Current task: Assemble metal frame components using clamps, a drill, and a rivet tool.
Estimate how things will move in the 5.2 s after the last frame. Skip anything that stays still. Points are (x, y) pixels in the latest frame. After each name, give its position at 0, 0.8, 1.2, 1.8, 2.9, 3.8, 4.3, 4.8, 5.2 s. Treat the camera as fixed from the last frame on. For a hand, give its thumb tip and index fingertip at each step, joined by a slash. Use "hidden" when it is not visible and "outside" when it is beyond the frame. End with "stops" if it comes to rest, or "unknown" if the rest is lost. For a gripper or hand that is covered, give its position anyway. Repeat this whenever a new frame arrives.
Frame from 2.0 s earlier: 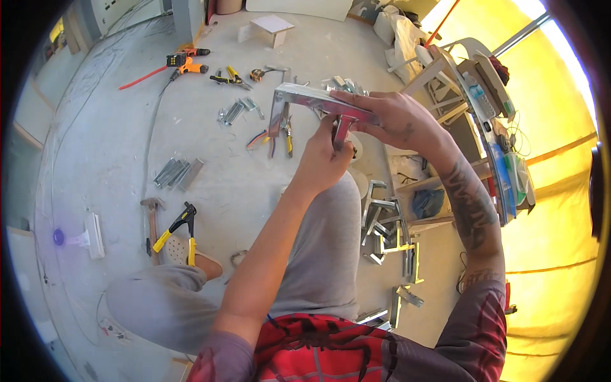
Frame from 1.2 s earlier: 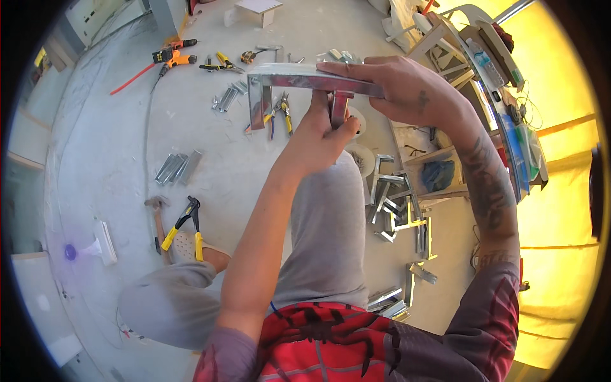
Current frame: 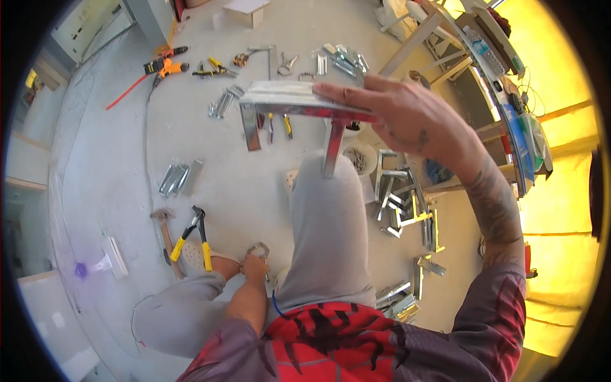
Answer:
galvanized metal frame piece: (305, 103) (301, 98) (300, 97) (300, 99) (305, 94) (244, 32) (228, 186) (245, 191) (230, 189)
locking C-clamp pliers: (259, 257) (236, 231) (232, 204) (361, 166) (352, 143) (300, 151) (249, 191) (251, 191) (227, 191)
red corded drill: hidden hidden hidden hidden hidden hidden hidden (243, 320) (206, 330)
left hand: (268, 263)/(251, 257) (218, 213)/(239, 222) (211, 193)/(248, 197) (353, 179)/(374, 162) (361, 149)/(377, 140) (319, 121)/(320, 125) (164, 361)/(164, 344) (270, 324)/(254, 330) (260, 330)/(249, 336)
right hand: (379, 111)/(327, 89) (370, 104)/(322, 84) (369, 103)/(324, 84) (372, 109)/(319, 80) (376, 106)/(330, 77) (355, 88)/(297, 14) (244, 164)/(229, 166) (245, 169)/(240, 178) (234, 170)/(229, 166)

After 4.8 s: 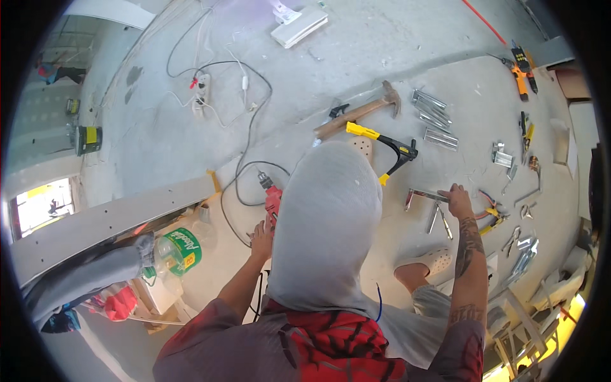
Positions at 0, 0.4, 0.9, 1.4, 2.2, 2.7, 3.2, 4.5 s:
galvanized metal frame piece: (428, 196) (443, 193) (438, 193) (438, 199) stops
locking C-clamp pliers: (440, 219) (442, 202) (442, 201) (442, 197) stops
red corded drill: (273, 201) (257, 176) (216, 109) (436, 164) (437, 190) (444, 193) (447, 192) (437, 196)
left hand: (277, 232)/(264, 215) (267, 223)/(254, 209) (204, 154)/(203, 129) (438, 188)/(454, 157) (440, 210)/(451, 187) (449, 213)/(458, 196) (454, 214)/(458, 195) (447, 224)/(447, 200)
right hand: (451, 196)/(440, 189) (458, 196)/(461, 189) (431, 212)/(435, 207) (434, 211)/(436, 207) (433, 210)/(434, 208) (431, 210)/(432, 207) (428, 208)/(430, 205) (433, 209)/(434, 207)

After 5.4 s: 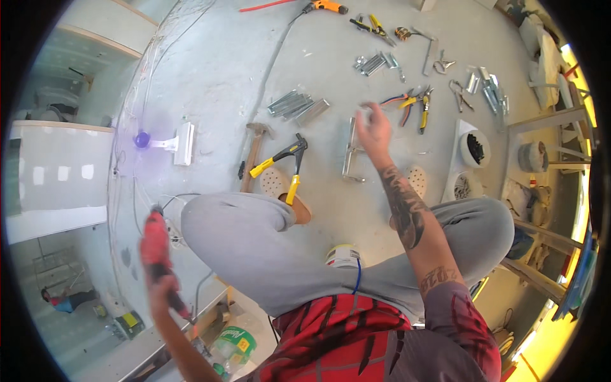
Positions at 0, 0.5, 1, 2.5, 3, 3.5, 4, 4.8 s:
black rivet gun with yellow handles: (285, 162) (285, 162) (285, 162) (285, 162) (300, 161) (344, 117) (324, 165) (310, 165)
small silver rivet: hidden hidden hidden hidden (471, 190) (489, 132) (368, 105) (351, 92)
left hand: (171, 273)/(157, 249) (250, 260)/(233, 251) (243, 243)/(227, 233) (277, 169)/(271, 154) (275, 158)/(270, 151) (290, 133)/(285, 112) (308, 161)/(304, 136) (305, 161)/(294, 143)
right hand: (357, 113)/(363, 104) (158, 362)/(148, 349) (214, 331)/(204, 324) (463, 191)/(466, 189) (472, 188)/(473, 189) (495, 133)/(490, 127) (373, 73)/(363, 90) (361, 111)/(385, 44)

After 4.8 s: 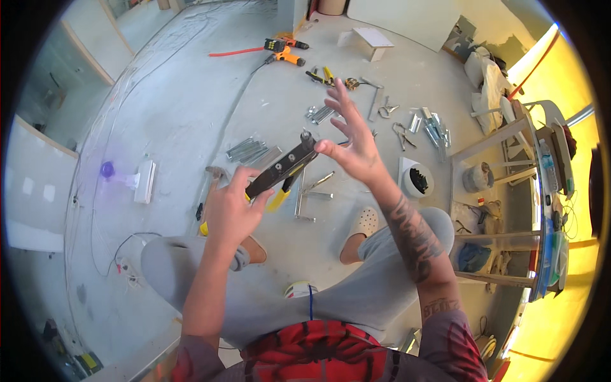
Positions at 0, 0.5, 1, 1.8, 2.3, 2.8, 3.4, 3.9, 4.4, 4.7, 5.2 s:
black rivet gun with yellow handles: (279, 172) (280, 162) (285, 213) (297, 211) (294, 212) (303, 207) (288, 203) (294, 205) (293, 209) (290, 210) (265, 176)
small silver rivet: (305, 132) (272, 108) hidden hidden hidden hidden hidden hidden hidden hidden hidden
left hand: (265, 192)/(256, 175) (268, 191)/(249, 168) (276, 236)/(281, 229) (295, 228)/(293, 228) (284, 228)/(284, 231) (293, 225)/(294, 227) (284, 220)/(280, 221) (294, 226)/(282, 217) (294, 232)/(292, 231) (290, 233)/(289, 232) (238, 197)/(245, 193)
right hand: (313, 145)/(334, 92) (280, 160)/(262, 160) (272, 208)/(280, 213) (289, 203)/(287, 212) (280, 208)/(281, 217) (285, 201)/(278, 208) (285, 203)/(275, 210) (287, 204)/(281, 210) (285, 205)/(281, 212) (281, 210)/(282, 213) (272, 186)/(268, 189)

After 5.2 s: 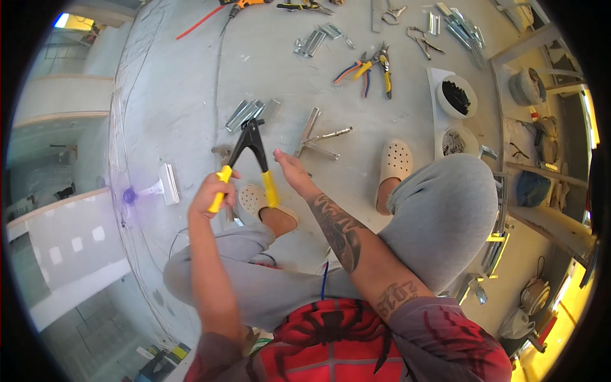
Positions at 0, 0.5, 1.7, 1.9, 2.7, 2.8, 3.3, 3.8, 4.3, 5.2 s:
galvanized metal frame piece: (305, 139) (305, 139) (306, 134) (306, 146) (323, 162) (315, 153) (262, 176) (378, 210) (499, 36) (473, 93)
locking C-clamp pliers: (330, 135) (330, 135) (329, 157) (330, 159) (312, 223) (278, 240) (173, 156) (254, 205) (326, 104) (419, 31)
black rivet gun with yellow handles: (246, 158) (246, 171) (250, 180) stops
left hand: (232, 186)/(241, 176) (250, 195)/(249, 184) (334, 176)/(340, 181) (334, 181)/(340, 186) (325, 234)/(330, 226) (296, 247)/(295, 234) (183, 178)/(192, 152) (293, 293)/(288, 230) (394, 158)/(389, 111) (414, 150)/(409, 60)
right hand: (273, 153)/(275, 153) (350, 136)/(352, 134) (323, 159)/(332, 158) (325, 158)/(335, 158) (346, 160)/(344, 156) (340, 150)/(338, 146) (248, 137)/(225, 148) (316, 202)/(327, 192) unknown

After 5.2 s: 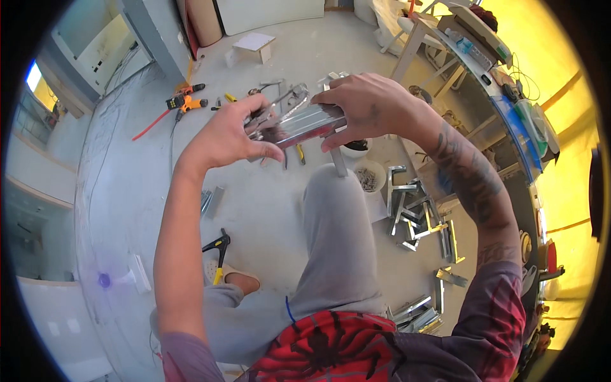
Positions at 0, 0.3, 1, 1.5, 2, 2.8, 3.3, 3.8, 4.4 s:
galvanized metal frame piece: (313, 122) (313, 118) (317, 115) (318, 112) (318, 112) (316, 112) (316, 108) (315, 108) (244, 198)
locking C-clamp pliers: (277, 107) (281, 99) (283, 98) (262, 204) (311, 156) (322, 147) (329, 139) (327, 138) (251, 213)
left hand: (280, 152)/(270, 121) (284, 138)/(271, 113) (279, 126)/(273, 110) (252, 188)/(271, 206) (300, 170)/(309, 166) (316, 160)/(316, 141) (322, 154)/(320, 135) (322, 149)/(315, 147) (259, 210)/(260, 219)
right hand: (328, 143)/(330, 104) (329, 140)/(331, 103) (328, 135)/(340, 112) (338, 137)/(337, 95) (346, 151)/(338, 92) (345, 149)/(334, 93) (342, 147)/(334, 91) (346, 145)/(339, 94) (257, 162)/(243, 134)

